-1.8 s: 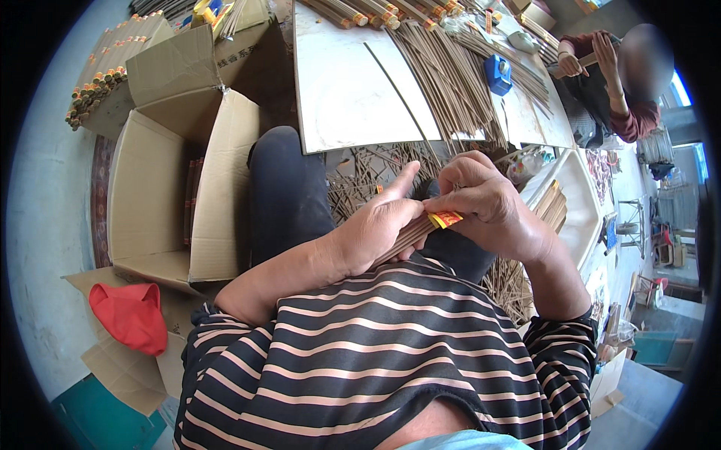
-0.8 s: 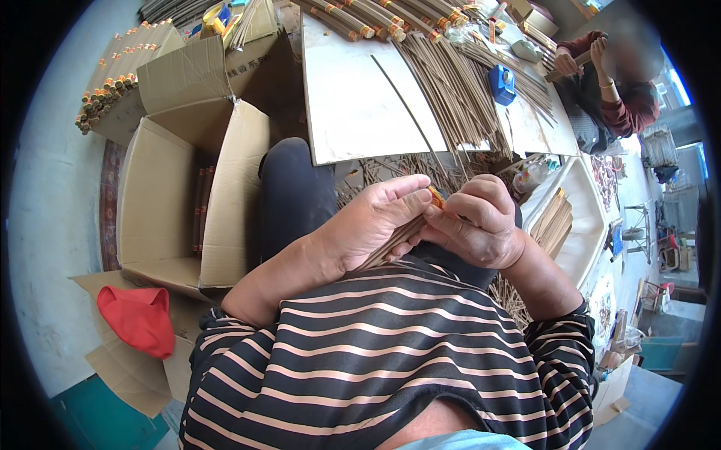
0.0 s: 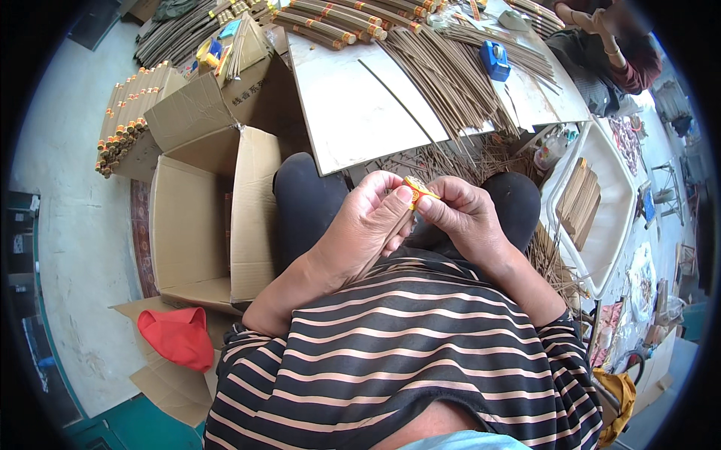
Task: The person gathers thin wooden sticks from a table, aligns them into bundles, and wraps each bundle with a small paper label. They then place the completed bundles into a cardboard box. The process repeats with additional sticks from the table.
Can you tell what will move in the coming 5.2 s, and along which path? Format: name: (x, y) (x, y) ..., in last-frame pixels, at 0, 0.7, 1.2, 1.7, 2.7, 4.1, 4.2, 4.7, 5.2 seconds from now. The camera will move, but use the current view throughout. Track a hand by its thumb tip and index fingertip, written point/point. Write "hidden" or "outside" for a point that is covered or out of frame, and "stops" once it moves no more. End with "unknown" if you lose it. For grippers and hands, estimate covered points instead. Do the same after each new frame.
bundle of wooden sticks with red-yellow bands: (377, 242) (380, 245) (382, 245) (385, 243) (385, 225) (375, 183) (376, 183) (377, 184) (367, 197)
red and yellow paper label: (417, 192) (416, 204) (418, 208) (427, 194) (418, 179) (397, 148) stops
left hand: (407, 187)/(413, 192) (399, 186)/(416, 202) (401, 185)/(428, 205) (416, 192)/(427, 208) (413, 169)/(425, 192) (390, 141)/(400, 161) stops
right hand: (421, 201)/(424, 212) (418, 214)/(425, 218) (415, 225)/(415, 198) (417, 208)/(426, 194) (423, 188)/(418, 175) (504, 70)/(504, 72) (504, 75)/(506, 76) (503, 76)/(507, 80) (487, 86)/(483, 92)

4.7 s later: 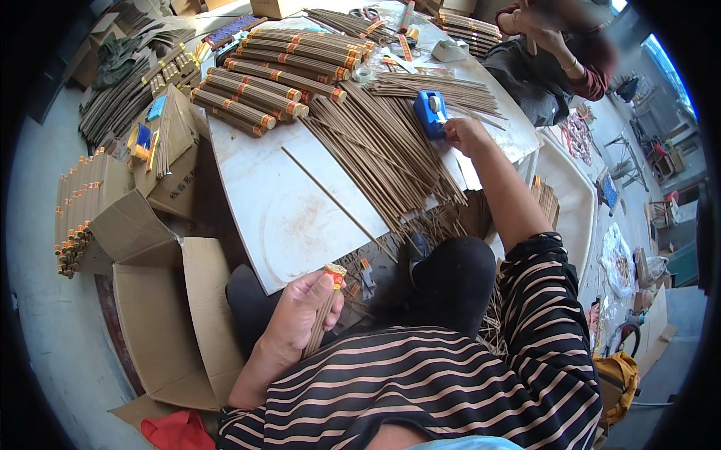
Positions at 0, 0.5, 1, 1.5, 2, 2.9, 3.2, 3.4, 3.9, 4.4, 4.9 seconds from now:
bundle of wooden sticks with red-yellow bands: (320, 321) (313, 336) (315, 355) (321, 341) (323, 337) (309, 376) (306, 376) (306, 378) (184, 406) (217, 291) (216, 282)
red and yellow paper label: (335, 278) (329, 283) (327, 310) (334, 304) (336, 300) (333, 322) (329, 327) (330, 328) (75, 344) (138, 238) (95, 217)
left hand: (326, 276)/(342, 287) (326, 284)/(337, 297) (342, 319)/(346, 308) (349, 318)/(346, 310) (346, 314)/(342, 304) (308, 321)/(345, 329) (302, 317)/(342, 353) (303, 316)/(343, 357) (83, 386)/(117, 312) (175, 241)/(171, 214) (162, 229)/(184, 219)
right hand: (442, 124)/(446, 128) (423, 181)/(420, 187) (341, 330)/(345, 327) (343, 319)/(354, 312) (346, 312)/(364, 307) (337, 333)/(344, 314) (340, 336)/(345, 320) (341, 333)/(344, 320) (356, 272)/(359, 279) (371, 262)/(373, 269) (312, 310)/(317, 266)

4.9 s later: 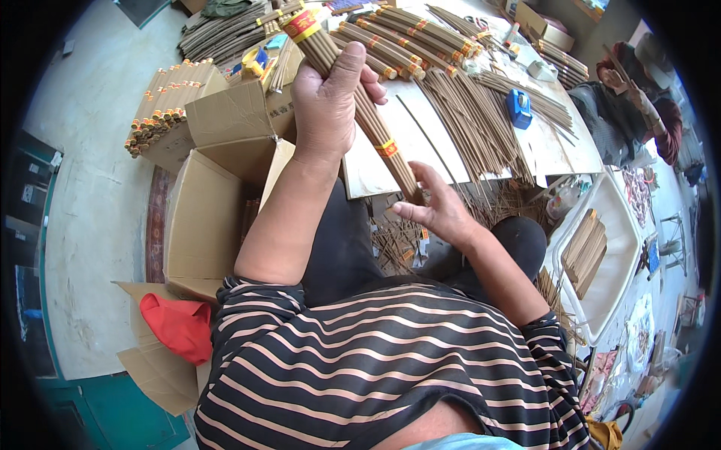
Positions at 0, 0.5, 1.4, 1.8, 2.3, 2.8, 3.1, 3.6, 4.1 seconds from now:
bundle of wooden sticks with red-yellow bands: (363, 110) (343, 125) (247, 208) (271, 231) (271, 232) hidden hidden hidden hidden
red and yellow paper label: (301, 25) (268, 33) (247, 176) (272, 203) hidden hidden hidden hidden hidden
left hand: (358, 50)/(361, 63) (362, 105)/(363, 136) (254, 216)/(246, 212) (268, 238)/(266, 235) (268, 236)/(267, 234) (276, 240)/(271, 238) (252, 238)/(246, 237) (278, 252)/(268, 252) (268, 250)/(258, 249)
right hand: (397, 205)/(411, 175) (375, 221)/(390, 217) (398, 206)/(400, 204) (381, 201)/(387, 202) (372, 193)/(381, 195) (371, 193)/(378, 195) (371, 195)/(378, 197) (376, 191)/(383, 192) (382, 191)/(387, 192)

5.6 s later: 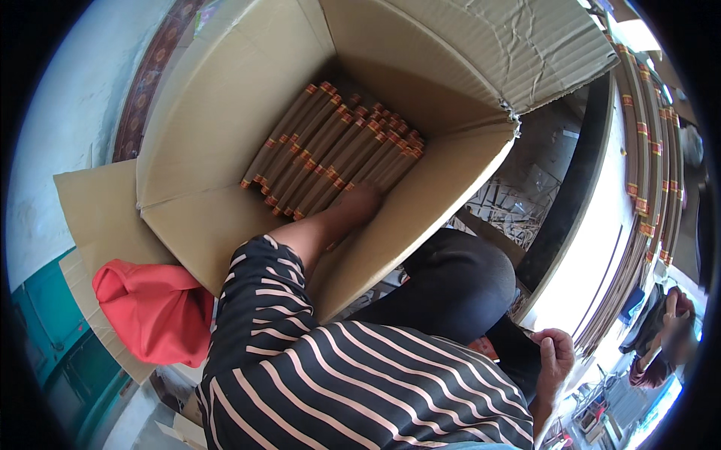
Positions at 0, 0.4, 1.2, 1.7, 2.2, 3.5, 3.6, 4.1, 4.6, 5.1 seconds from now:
bundle of wooden sticks with red-yellow bands: hidden hidden (317, 150) (320, 149) (321, 146) (333, 138) stops
left hand: (376, 207)/(375, 200) (373, 205)/(370, 203) (275, 186)/(274, 200) (284, 194)/(278, 196) (302, 218)/(288, 205) (267, 202)/(275, 211) (267, 199)/(274, 205) (268, 192)/(272, 194) (273, 177)/(284, 174) (271, 191)/(285, 191)

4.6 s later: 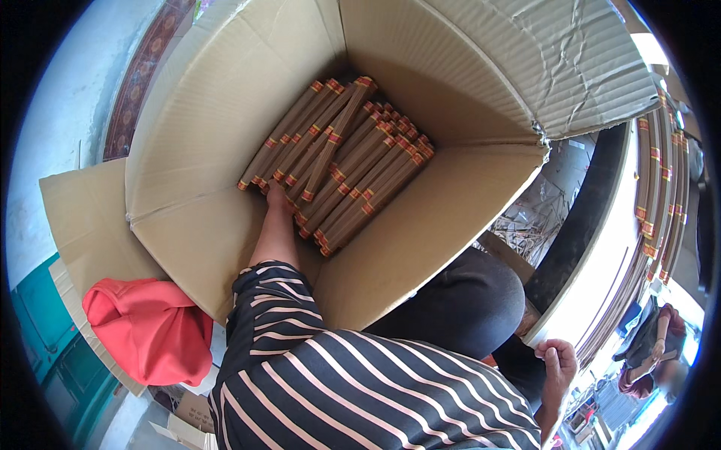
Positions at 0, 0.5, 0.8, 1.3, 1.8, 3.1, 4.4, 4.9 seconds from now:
bunch of bare wooden sticks: hidden hidden hidden hidden hidden (621, 350) (617, 325) (617, 323)
left hand: (271, 177)/(282, 174) (269, 192)/(282, 191) (278, 193)/(294, 189) (281, 189)/(295, 188) (327, 175)/(317, 168) (330, 112)/(331, 111) (604, 317)/(597, 297) (606, 311)/(601, 292)
right hand: (551, 348)/(549, 344) (550, 349)/(548, 344) (551, 348)/(548, 343) (553, 344)/(549, 340) (554, 357)/(552, 351) (540, 400)/(540, 392) (593, 310)/(602, 309) (597, 313)/(601, 308)

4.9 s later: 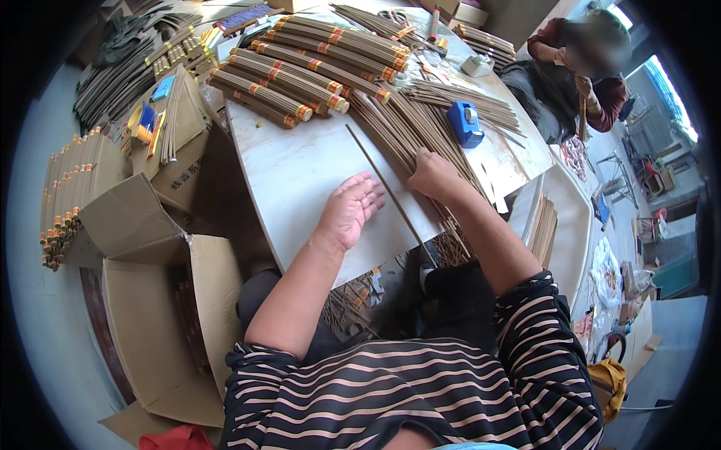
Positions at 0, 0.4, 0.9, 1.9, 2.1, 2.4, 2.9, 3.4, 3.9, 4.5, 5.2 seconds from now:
bunch of bare wooden sticks: (412, 157) (415, 146) (422, 155) (343, 116) (356, 153) (348, 162) (352, 161) (359, 272) (347, 263) (399, 320) (382, 296)
left hand: (368, 182)/(370, 175) (377, 188)/(381, 184) (383, 192)/(388, 188) (400, 112)/(379, 55) (404, 126)/(390, 77) (394, 134)/(378, 88) (400, 141)/(386, 133) (303, 143)/(307, 164) (319, 174)/(316, 198) (353, 225)/(357, 245) (349, 202)/(351, 225)
right hand: (415, 177)/(421, 166) (424, 164)/(426, 159) (439, 175)/(441, 167) (327, 189)/(330, 166) (326, 187)/(326, 170) (325, 194)/(321, 173) (324, 201)/(323, 185) (382, 324)/(372, 314) (379, 322)/(381, 310) (413, 352)/(415, 350) (397, 340)/(397, 330)

